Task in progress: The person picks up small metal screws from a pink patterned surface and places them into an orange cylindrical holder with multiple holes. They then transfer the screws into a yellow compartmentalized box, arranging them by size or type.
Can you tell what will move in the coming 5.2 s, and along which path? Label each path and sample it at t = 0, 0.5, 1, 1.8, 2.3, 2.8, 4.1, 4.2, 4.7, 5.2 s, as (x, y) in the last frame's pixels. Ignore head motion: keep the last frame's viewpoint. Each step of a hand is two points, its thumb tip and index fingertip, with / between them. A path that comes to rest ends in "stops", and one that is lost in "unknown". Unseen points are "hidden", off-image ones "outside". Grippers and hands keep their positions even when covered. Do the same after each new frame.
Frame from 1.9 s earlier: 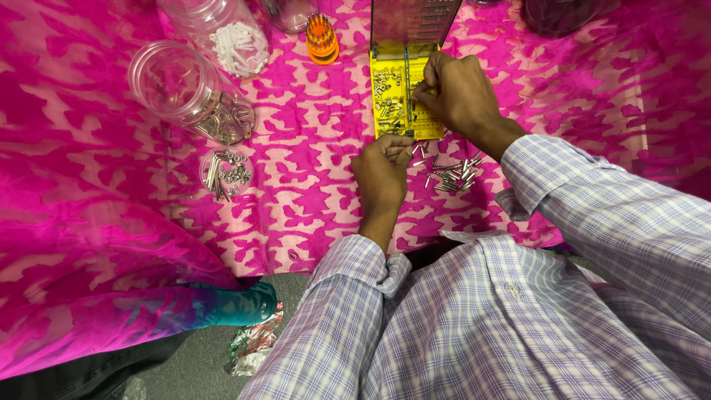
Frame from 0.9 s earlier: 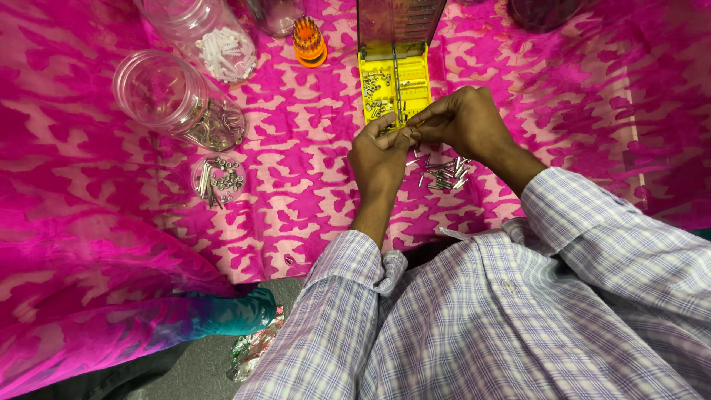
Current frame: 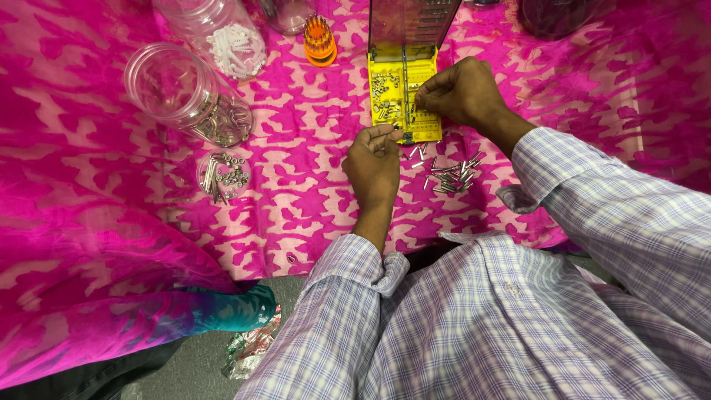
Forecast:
silver metal socket bit: hidden hidden (461, 157) (446, 123) (441, 70) (437, 78) (447, 107) (448, 96) (456, 76) (439, 87)
left hand: (391, 139)/(388, 130) (394, 144)/(391, 135) (419, 170)/(417, 155) (421, 168)/(419, 161) (420, 161)/(416, 156) stops
right hand: (422, 101)/(424, 93) (428, 108)/(424, 100) (467, 161)/(464, 148) (450, 128)/(443, 124) (441, 75)/(444, 47) (447, 73)/(446, 70) (460, 106)/(455, 106) (462, 95)/(457, 95) (454, 85)/(454, 67) (453, 84)/(456, 72)

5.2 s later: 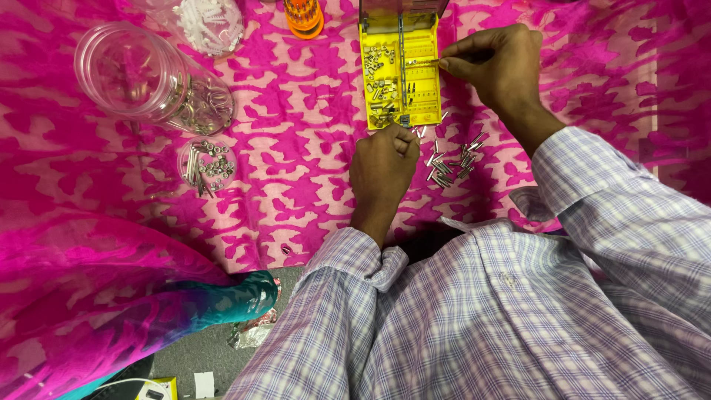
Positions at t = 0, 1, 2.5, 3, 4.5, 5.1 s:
silver metal socket bit: (430, 63) (425, 58) (411, 67) stops
left hand: (417, 143)/(411, 142) (414, 143)/(410, 140) (426, 155)/(424, 149) (428, 155)/(425, 150) (419, 172)/(419, 168) (422, 154)/(420, 143)
right hand: (446, 59)/(449, 45) (432, 58)/(450, 37) (452, 160)/(443, 154) (439, 162)/(434, 152) (452, 175)/(454, 172) (449, 130)/(440, 121)

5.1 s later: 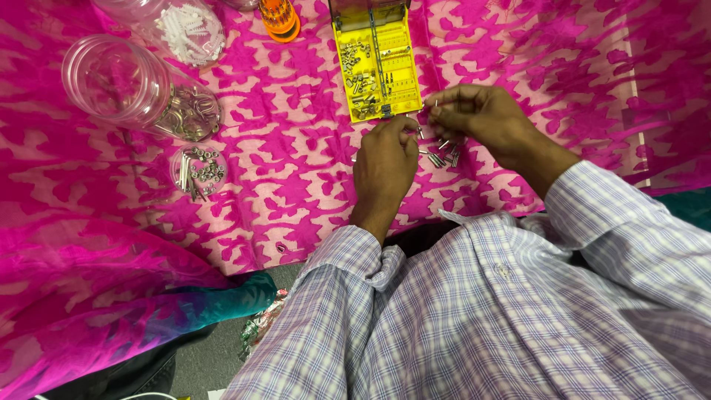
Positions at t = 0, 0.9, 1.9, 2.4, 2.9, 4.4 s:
small silver screwdriver bit: (437, 107) (417, 50) (378, 25) (377, 27) (373, 32) (381, 31)
right hand: (440, 114)/(431, 106) (423, 45)/(424, 40) (379, 23)/(382, 19) (378, 23)/(383, 17) (371, 30)/(381, 19) (384, 28)/(387, 18)

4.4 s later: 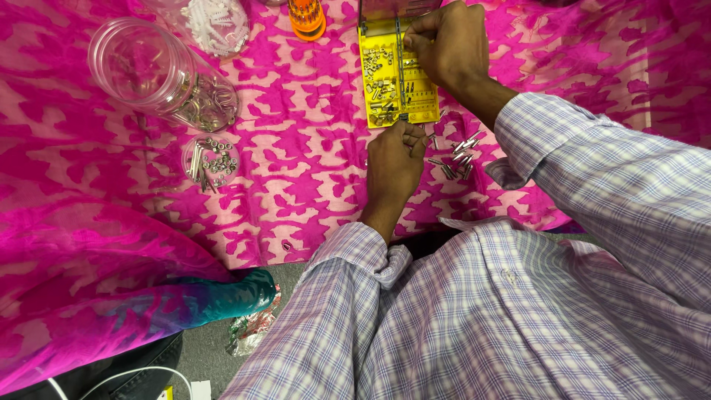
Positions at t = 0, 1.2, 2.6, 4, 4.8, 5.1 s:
small silver screwdriver bit: (407, 41) (427, 82) stops
small silver screwdriver bit: hidden hidden (431, 113) (420, 83) stops
left hand: (426, 140)/(420, 137) (425, 140)/(421, 136) (426, 115)/(429, 121) (423, 128)/(418, 131) (414, 152)/(415, 137) (423, 147)/(418, 137)
right hand: (410, 38)/(414, 29) (429, 79)/(430, 72) (445, 116)/(440, 110) (451, 79)/(453, 70) (450, 158)/(459, 144) (444, 160)/(451, 145)

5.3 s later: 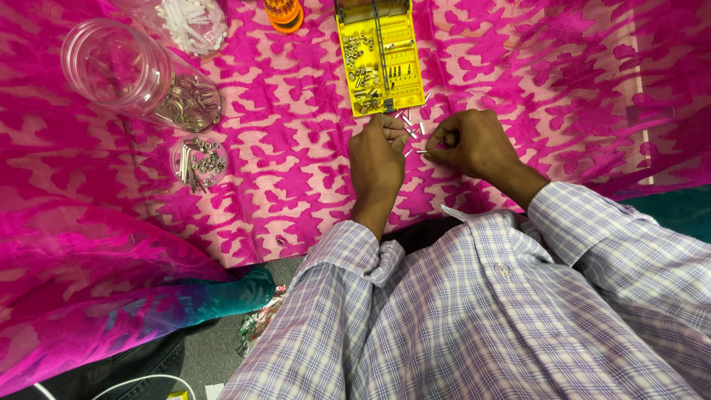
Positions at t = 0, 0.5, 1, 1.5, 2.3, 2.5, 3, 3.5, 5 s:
small silver screwdriver bit: (422, 152) (420, 113) (419, 113) (422, 107) (426, 92) (411, 79) (392, 82) stops
left hand: (407, 134)/(399, 125) (414, 112)/(413, 113) (413, 114)/(413, 117) (410, 113)/(409, 118) (364, 157)/(366, 129) (366, 159)/(367, 132) (362, 156)/(366, 135) (365, 158)/(367, 136) (368, 158)/(362, 121)
right hand: (432, 153)/(436, 146) (431, 117)/(433, 97) (429, 115)/(425, 109) (429, 107)/(427, 105) (436, 89)/(436, 89) (417, 75)/(423, 73) (395, 80)/(400, 69) (403, 81)/(407, 75) (468, 127)/(464, 118)

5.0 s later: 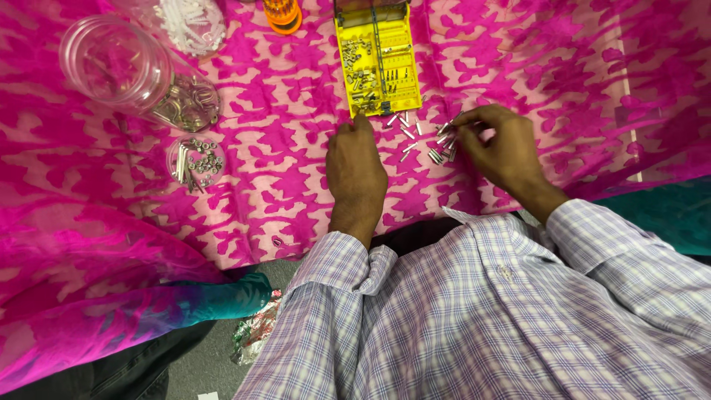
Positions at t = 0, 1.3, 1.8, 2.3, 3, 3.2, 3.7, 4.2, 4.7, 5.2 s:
left hand: (365, 161)/(358, 123) (406, 159)/(408, 134) (398, 134)/(397, 122) (388, 140)/(399, 107) (422, 146)/(422, 127) (427, 154)/(420, 143) (419, 152)/(408, 142) (411, 157)/(403, 148) (385, 139)/(380, 116) (382, 145)/(372, 127)
right hand: (463, 131)/(459, 123) (443, 160)/(441, 144) (482, 130)/(481, 119) (456, 142)/(461, 126) (458, 140)/(464, 125) (435, 157)/(434, 143) (430, 136)/(430, 129) (426, 162)/(431, 148) (433, 124)/(433, 108) (423, 139)/(421, 119)

